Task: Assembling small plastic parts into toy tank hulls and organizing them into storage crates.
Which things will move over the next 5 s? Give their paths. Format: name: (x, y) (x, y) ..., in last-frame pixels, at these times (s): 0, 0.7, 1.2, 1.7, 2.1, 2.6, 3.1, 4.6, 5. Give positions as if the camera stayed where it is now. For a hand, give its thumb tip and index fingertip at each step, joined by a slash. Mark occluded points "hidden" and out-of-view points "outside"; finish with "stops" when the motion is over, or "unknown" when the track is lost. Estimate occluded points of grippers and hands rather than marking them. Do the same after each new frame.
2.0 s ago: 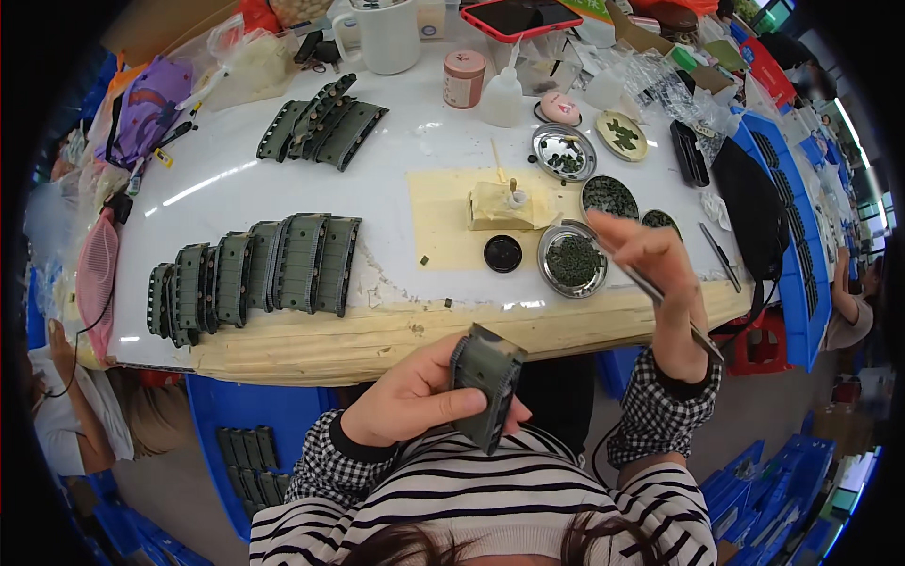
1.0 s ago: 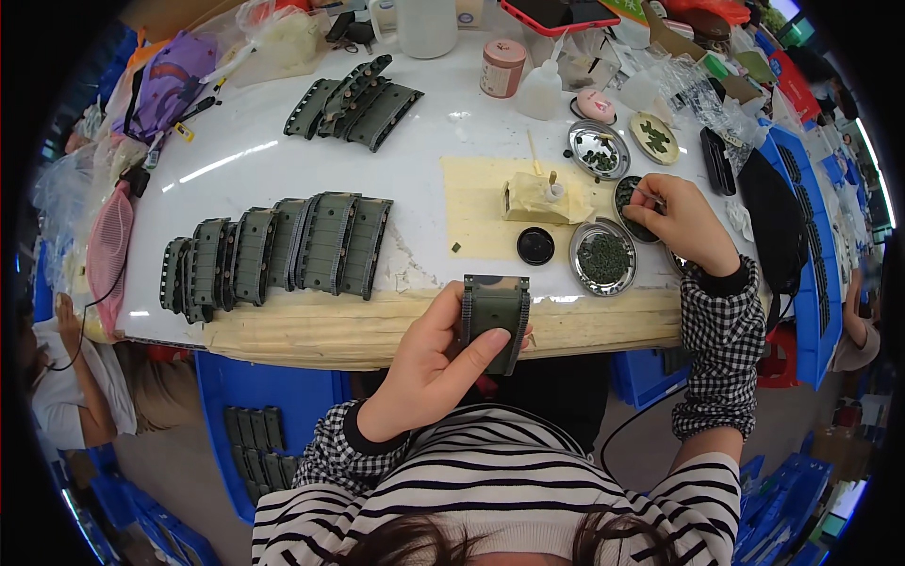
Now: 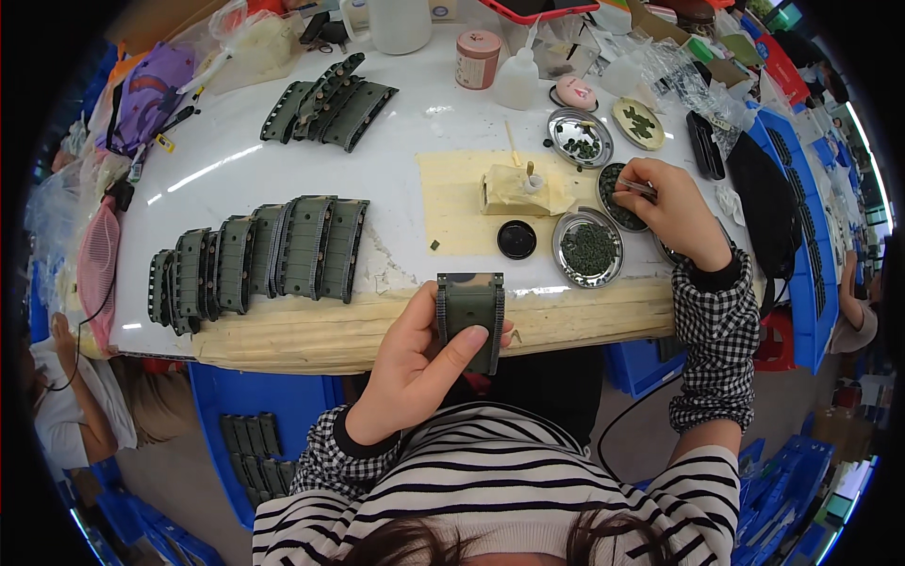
camouflage toy tank hull: (470, 320) (455, 314) (476, 290) (466, 286) (460, 283) (459, 289) (477, 316) (480, 321) (458, 313)
metal tweezers: (638, 188) (679, 205) (525, 407) (516, 394) (540, 379) (566, 370) (565, 352) (581, 368) (687, 304)
left hand: (476, 332)/(483, 290) (461, 313)/(446, 248) (475, 305)/(493, 309) (483, 292)/(491, 297) (478, 288)/(485, 296) (477, 303)/(487, 301) (475, 324)/(402, 239) (492, 342)/(415, 246) (467, 323)/(383, 236)
right hand: (624, 197)/(630, 188) (650, 186)/(654, 177) (524, 338)/(505, 314) (521, 323)/(494, 293) (520, 313)/(502, 287) (508, 311)/(510, 293) (527, 289)/(527, 266) (529, 309)/(527, 282) (626, 244)/(631, 232)

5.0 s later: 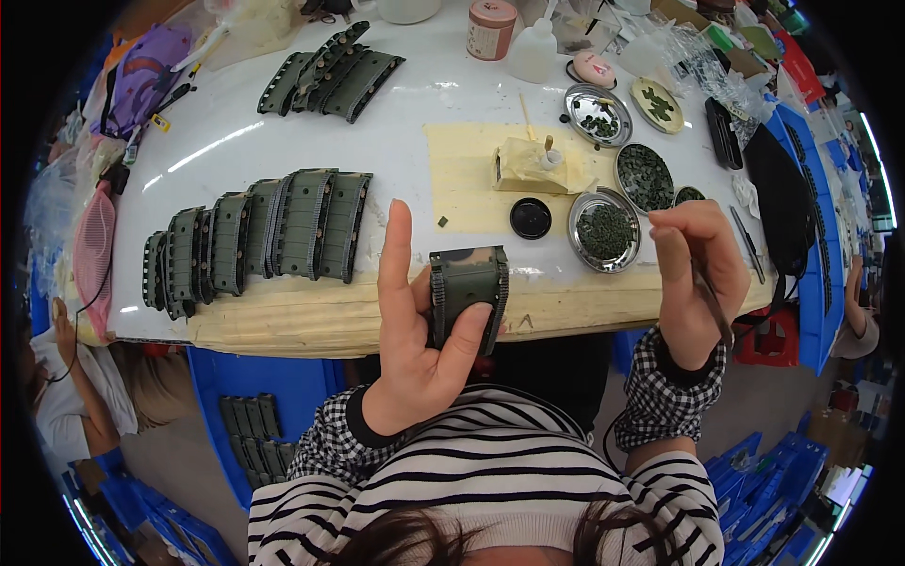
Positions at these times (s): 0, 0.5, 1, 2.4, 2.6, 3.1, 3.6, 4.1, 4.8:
camouflage toy tank hull: (467, 297) (458, 296) (456, 295) (477, 296) (486, 303) (495, 307) (503, 304) (506, 309) (492, 289)
metal tweezers: (708, 297) (720, 237) (705, 218) (574, 382) (567, 374) (551, 377) (566, 373) (581, 366) (669, 321)
left hand: (475, 307)/(386, 213) (471, 300)/(424, 211) (463, 302)/(410, 212) (474, 302)/(486, 268) (489, 317)/(455, 221) (495, 322)/(479, 226) (504, 320)/(491, 224) (512, 324)/(494, 227) (495, 310)/(481, 227)
right hand: (647, 230)/(653, 217) (701, 221)/(705, 217) (689, 216)/(693, 213) (523, 306)/(529, 287) (526, 300)/(530, 275) (536, 309)/(524, 273) (546, 303)/(529, 268) (535, 290)/(527, 267) (595, 241)/(601, 214)

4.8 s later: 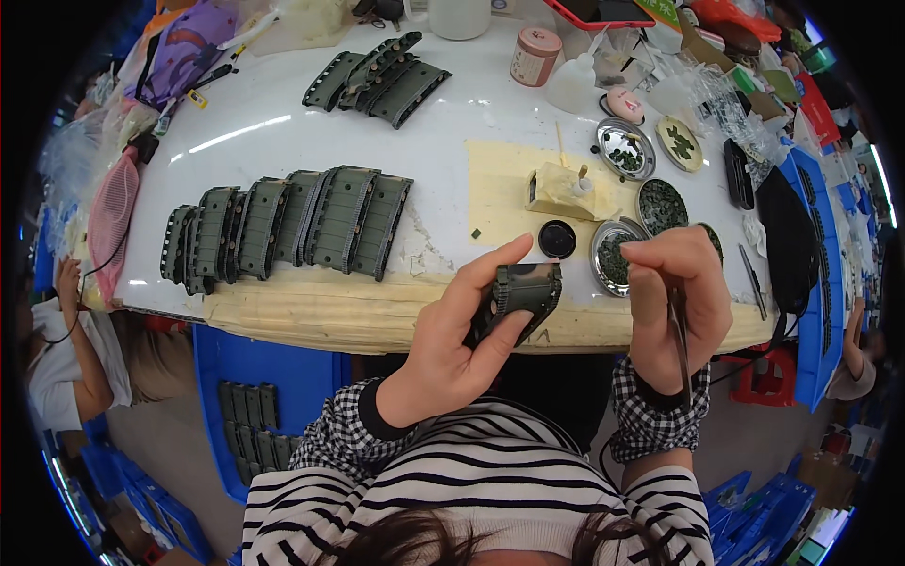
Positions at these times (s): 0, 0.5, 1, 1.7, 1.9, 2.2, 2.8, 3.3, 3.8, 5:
camouflage toy tank hull: (519, 300) (494, 299) (489, 324) (492, 327) (493, 323) (494, 294) (494, 305) (491, 306) (510, 288) (496, 322)
metal tweezers: (679, 340) (607, 210) (685, 300) (673, 283) (693, 267) (622, 228) (660, 312) (653, 311) (617, 220) (629, 363)
thin glue applicator stick: (583, 173) (583, 167) (589, 240) (574, 244) (602, 223) (590, 176) (571, 264) (564, 264) (589, 178) (587, 172)
left hand: (519, 320)/(516, 242) (495, 290)/(501, 229) (474, 273)/(535, 250) (478, 278)/(535, 253) (464, 275)/(523, 247) (457, 260)/(485, 213) (525, 325)/(484, 216) (523, 324)/(483, 214) (480, 317)/(510, 261) (459, 284)/(527, 274)
right hand: (619, 264)/(627, 240) (584, 180)/(592, 164) (603, 244)/(599, 227) (593, 237)/(581, 228) (624, 208)/(615, 201) (602, 184)/(604, 174) (581, 255)/(578, 244) (578, 254)/(573, 240) (598, 181)/(605, 173) (540, 357)/(573, 254)

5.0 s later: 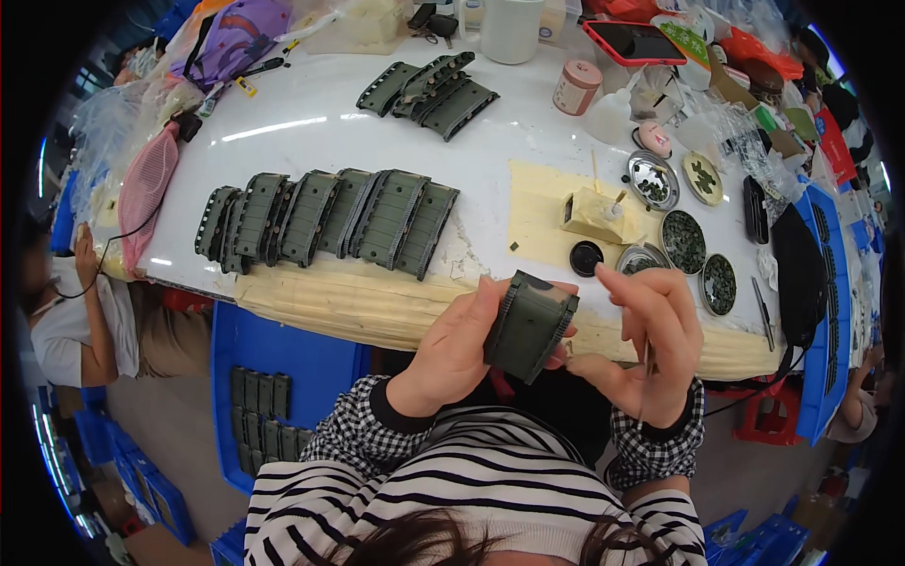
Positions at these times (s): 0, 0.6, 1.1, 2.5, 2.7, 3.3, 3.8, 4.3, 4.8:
camouflage toy tank hull: (529, 327) (281, 237) (199, 223) (300, 402) (297, 399) (312, 401) (331, 411) stops
metal tweezers: (646, 371) (676, 361) (675, 359) (634, 423) (630, 425) (620, 431) (619, 423) (619, 421) (620, 415)
green toy tank hull: (257, 218) (257, 218) (223, 223) (299, 408) (297, 404) (307, 408) (301, 414) stops
left hand: (501, 287)/(559, 287) (320, 236)/(272, 193) (208, 214)/(187, 203) (315, 408)/(288, 393) (310, 405)/(283, 394) (330, 405)/(304, 400) (346, 416)/(325, 412) (345, 403)/(320, 379) (315, 394)/(289, 379)
right hand: (566, 362)/(604, 269) (620, 322)/(639, 282) (630, 320)/(635, 289) (576, 388)/(584, 346) (572, 395)/(585, 351) (561, 399)/(574, 358) (560, 391)/(570, 353) (563, 392)/(573, 355) (568, 387)/(570, 358)

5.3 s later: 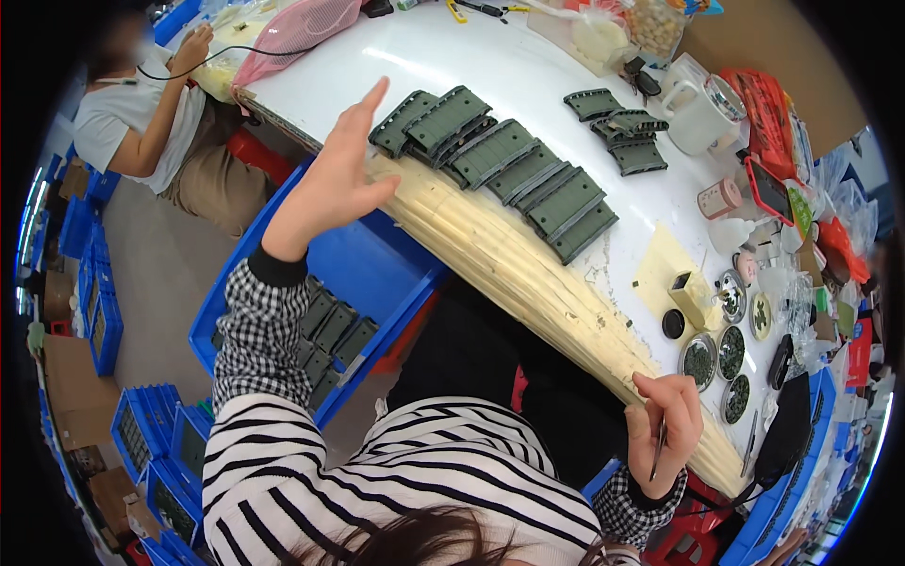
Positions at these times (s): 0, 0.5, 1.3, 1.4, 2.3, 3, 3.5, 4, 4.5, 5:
metal tweezers: (659, 443) (667, 436) (671, 436) (670, 435) (667, 430) (664, 438) (664, 436) (663, 437) (663, 452) (644, 470)
green toy tank hull: (445, 119) (461, 116) (407, 92) (412, 106) (393, 92) (380, 88) (392, 89) (445, 97) (420, 90) (295, 209)
green toy tank hull: (400, 123) (400, 123) (400, 123) (400, 123) (400, 123) (391, 110) (400, 104) (456, 118) (433, 113) (300, 215)
left hand: (394, 173)/(389, 83) (472, 145)/(468, 80) (411, 100)/(408, 68) (417, 114)/(411, 82) (397, 113)/(399, 63) (387, 102)/(379, 66) (399, 111)/(395, 66) (445, 136)/(463, 67) (433, 136)/(442, 54) (293, 232)/(292, 178)
right hand: (623, 407)/(640, 379) (627, 398)/(646, 369) (634, 403)/(652, 375) (634, 403)/(651, 374) (630, 402)/(647, 374) (627, 405)/(645, 377) (626, 405)/(644, 376) (626, 406)/(644, 377) (627, 414)/(645, 387) (608, 429)/(628, 397)

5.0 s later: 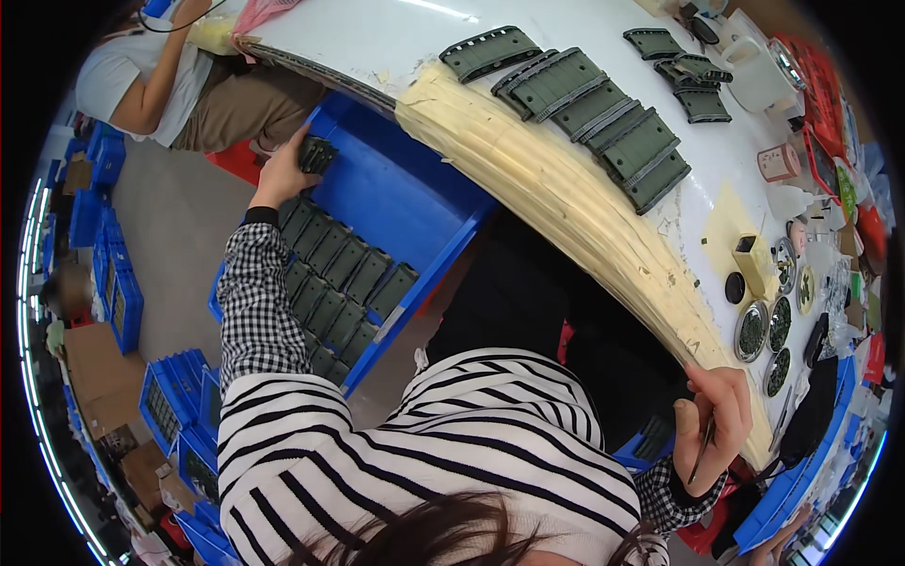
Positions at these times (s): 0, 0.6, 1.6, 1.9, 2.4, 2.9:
metal tweezers: (703, 446) (696, 445) (688, 434) (687, 434) (689, 435) (684, 429)
green toy tank hull: (314, 154) (321, 158) (350, 181) (351, 179) (377, 201) (361, 200)
green toy tank hull: (320, 160) (327, 164) hidden hidden (331, 174) hidden
left hand: (313, 179)/(307, 122) (325, 184)/(313, 130) (360, 197)/(348, 154) (362, 188)/(342, 151) (387, 207)/(372, 171) (367, 188)/(338, 141)
right hand: (671, 398)/(694, 366) (663, 397)/(685, 365) (651, 393)/(671, 361) stops

